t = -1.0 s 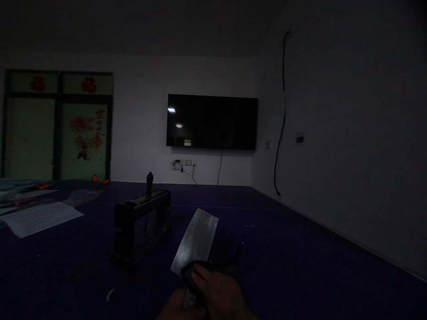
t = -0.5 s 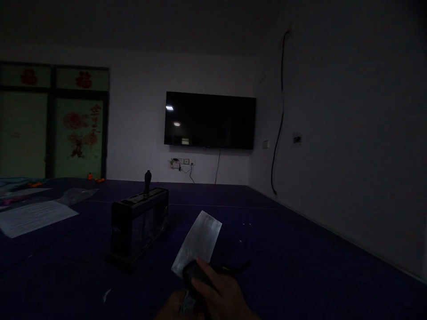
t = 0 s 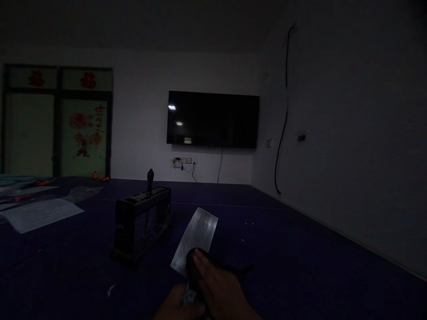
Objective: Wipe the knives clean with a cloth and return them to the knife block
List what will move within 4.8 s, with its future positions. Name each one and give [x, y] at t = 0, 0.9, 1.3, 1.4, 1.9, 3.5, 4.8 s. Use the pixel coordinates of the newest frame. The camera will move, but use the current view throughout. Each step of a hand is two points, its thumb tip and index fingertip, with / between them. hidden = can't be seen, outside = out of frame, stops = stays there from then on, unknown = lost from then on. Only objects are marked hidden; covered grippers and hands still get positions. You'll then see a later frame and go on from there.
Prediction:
steel cleaver: [194, 246] [196, 247] [193, 247] [194, 247] [195, 247] [198, 251] [200, 254]
dark gray and yellow cloth: [207, 272] [210, 273] [207, 268] [205, 269] [207, 278] [215, 270] [218, 270]
left hand: [203, 307]/[203, 302] [204, 309]/[203, 303] [203, 308]/[201, 307] [203, 308]/[203, 303] [202, 310]/[199, 306] [205, 315]/[199, 311] [207, 314]/[203, 303]
right hand: [207, 281]/[192, 259] [205, 279]/[194, 262] [207, 286]/[189, 262] [210, 294]/[188, 264] [206, 297]/[185, 278] [218, 280]/[197, 256] [223, 273]/[205, 249]

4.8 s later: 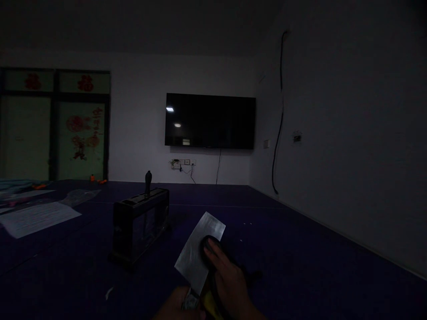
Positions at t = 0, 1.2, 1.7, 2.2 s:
dark gray and yellow cloth: [218, 270] [223, 268] [229, 268] [219, 269]
left hand: [206, 314]/[202, 303] outside/[200, 311] outside [208, 318]/outside
right hand: [222, 273]/[204, 249] [226, 268]/[213, 242] [231, 259]/[220, 233] [219, 273]/[200, 253]

